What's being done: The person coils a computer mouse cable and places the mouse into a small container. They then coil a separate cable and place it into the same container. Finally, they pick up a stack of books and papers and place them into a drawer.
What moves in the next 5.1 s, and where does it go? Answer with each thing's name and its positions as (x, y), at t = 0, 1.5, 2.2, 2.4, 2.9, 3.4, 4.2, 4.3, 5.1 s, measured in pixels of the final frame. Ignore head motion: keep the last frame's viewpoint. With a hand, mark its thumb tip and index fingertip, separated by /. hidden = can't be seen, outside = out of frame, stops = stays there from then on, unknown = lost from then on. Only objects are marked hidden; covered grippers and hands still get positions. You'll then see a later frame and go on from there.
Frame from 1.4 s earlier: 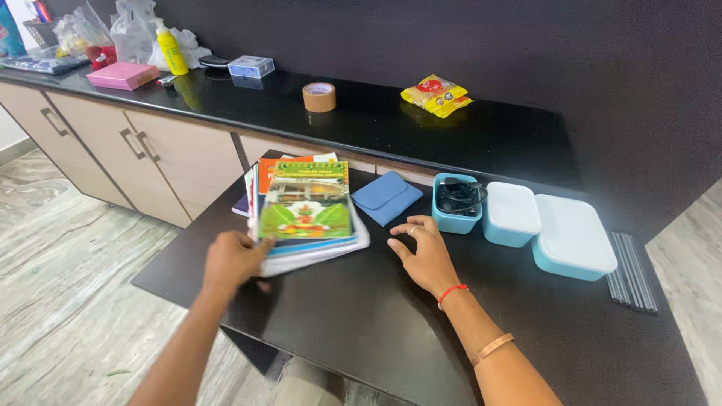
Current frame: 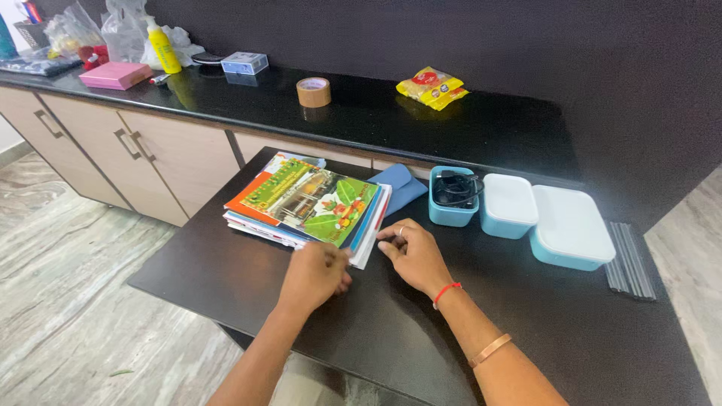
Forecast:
left hand: (349, 259)/(345, 272) (358, 256)/(349, 238) (359, 256)/(349, 241) (359, 258)/(348, 244) (361, 259)/(350, 244) (360, 260)/(351, 243) (359, 266)/(347, 244) (358, 267)/(345, 244) (276, 233)/(255, 224)
right hand: (382, 244)/(379, 234) outside/(470, 398) outside outside outside outside outside outside outside

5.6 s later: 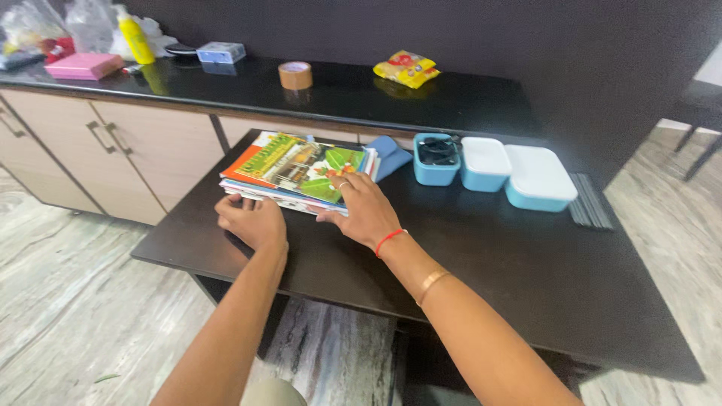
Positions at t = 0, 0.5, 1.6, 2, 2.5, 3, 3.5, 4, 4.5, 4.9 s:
stack of books and magazines: (300, 169) (313, 149) (312, 153) (307, 159) (306, 155) (269, 165) (300, 168) stops
white SLM brochure: hidden hidden hidden hidden (291, 181) (371, 162) (412, 226) (377, 323) (424, 376) outside
left hand: (266, 192)/(237, 192) (283, 196)/(254, 171) (288, 191)/(260, 167) (276, 192)/(247, 176) (242, 188)/(230, 179) (320, 191)/(300, 195) (401, 316)/(378, 264) outside/(422, 389) outside/(402, 346) outside/(430, 388)
right hand: (318, 218)/(333, 174) (341, 185)/(332, 161) (344, 186)/(348, 181) (333, 205)/(352, 197) (357, 190)/(345, 183) (454, 191)/(457, 176) (549, 348)/(561, 329) outside outside outside

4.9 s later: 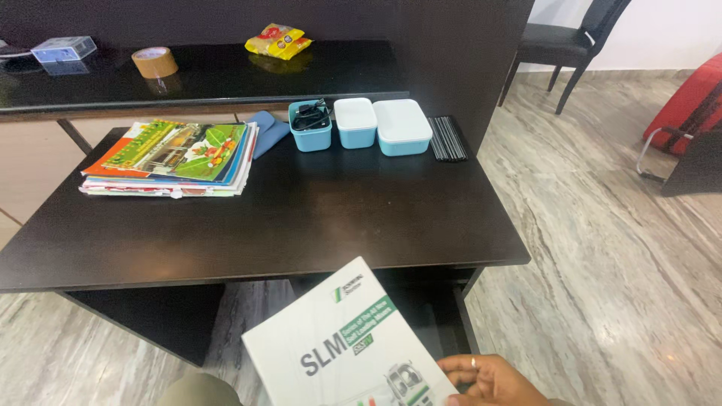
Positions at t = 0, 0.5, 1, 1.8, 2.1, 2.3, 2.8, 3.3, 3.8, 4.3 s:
white SLM brochure: (350, 355) (384, 375) (368, 335) (357, 297) (354, 289) (353, 284) (352, 283) (353, 280) (355, 280) (360, 281)
left hand: (343, 375)/(328, 325) (379, 383)/(363, 343) (339, 356)/(321, 329) (326, 336)/(316, 310) (324, 310)/(317, 295) (324, 304)/(313, 284) (336, 317)/(318, 291) (341, 323)/(327, 296) (343, 330)/(334, 310) (339, 340)/(336, 324)
right hand: (447, 392)/(432, 365) (474, 402)/(462, 375) (421, 349)/(418, 332) (405, 321)/(409, 311) (399, 310)/(405, 293) (393, 309)/(401, 288) (389, 310)/(403, 288) (381, 314)/(398, 283) (387, 309)/(402, 285) (383, 316)/(401, 287)

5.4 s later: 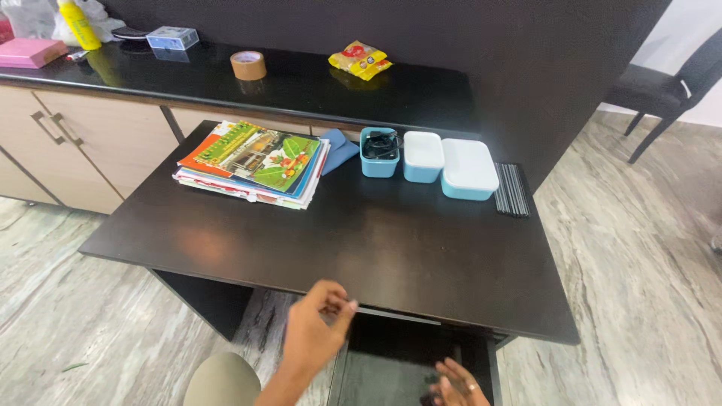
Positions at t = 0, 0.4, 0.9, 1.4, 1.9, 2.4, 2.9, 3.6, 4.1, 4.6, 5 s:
left hand: (353, 302)/(344, 296) (288, 212)/(284, 209) (273, 200)/(272, 194) (271, 205)/(273, 197) (272, 204)/(274, 199) (274, 205)/(274, 199) (272, 200)/(261, 189) (261, 189)/(258, 183) (262, 187)/(255, 189) (252, 192)/(236, 197) (252, 188)/(233, 194)
right hand: (445, 373)/(444, 356) (444, 381)/(446, 371) (367, 307)/(362, 299) (298, 205)/(298, 199) (292, 195)/(296, 187) (304, 197)/(293, 178) (296, 191)/(285, 177) (291, 186)/(299, 181) (292, 194)/(293, 181) (293, 180)/(300, 179) (281, 207)/(272, 186)

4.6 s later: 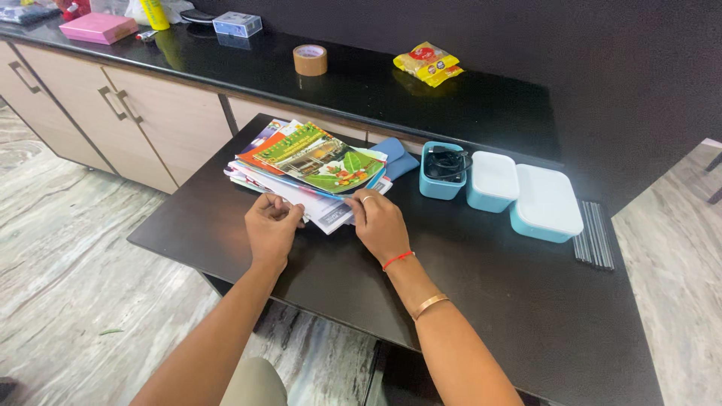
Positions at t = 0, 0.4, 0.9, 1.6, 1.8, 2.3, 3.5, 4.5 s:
stack of books and magazines: (312, 161) (314, 164) (308, 158) (293, 129) (288, 127) (294, 136) (312, 174) (312, 174)
red insurance brochure with papers: hidden hidden (283, 190) (298, 164) (296, 162) (293, 173) (314, 225) (502, 394)
left hand: (300, 205)/(283, 209) (300, 202)/(280, 207) (288, 199)/(274, 207) (287, 195)/(257, 186) (280, 195)/(246, 186) (274, 184)/(263, 188) (203, 148)/(275, 138) outside
right hand: (347, 201)/(354, 200) (331, 229)/(324, 206) (343, 200)/(324, 186) (343, 122)/(324, 114) (346, 128)/(324, 117) (343, 155)/(324, 142) (380, 322)/(364, 301) outside/(571, 376)

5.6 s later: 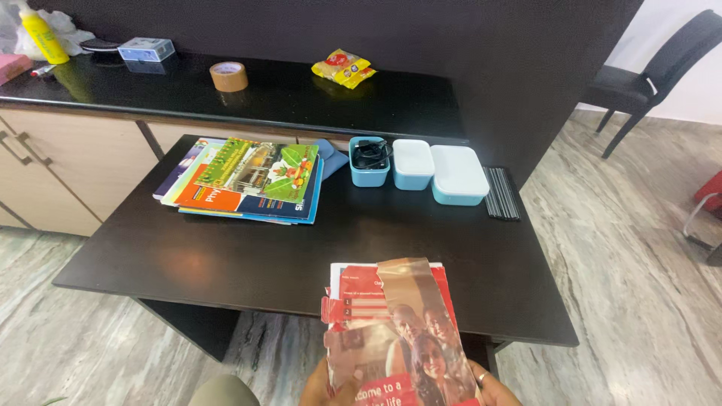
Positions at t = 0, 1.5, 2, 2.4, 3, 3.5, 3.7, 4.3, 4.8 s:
red insurance brochure with papers: (395, 338) (403, 383) (393, 376) (395, 374) (399, 362) (395, 344) (392, 336) (381, 326) (391, 326)
left hand: (362, 363)/(355, 342) (380, 385)/(375, 353) (352, 347)/(348, 344) (354, 347)/(350, 346) (356, 358)/(358, 345) (349, 332)/(349, 321) (336, 329)/(343, 325) (349, 341)/(340, 320) (365, 357)/(351, 320)
right hand: (452, 389)/(449, 355) outside/(449, 399) (441, 380)/(443, 368) (440, 378)/(442, 360) (442, 355)/(442, 340) (444, 344)/(444, 338) (442, 333)/(439, 327) (430, 322)/(428, 319) (432, 324)/(435, 327)

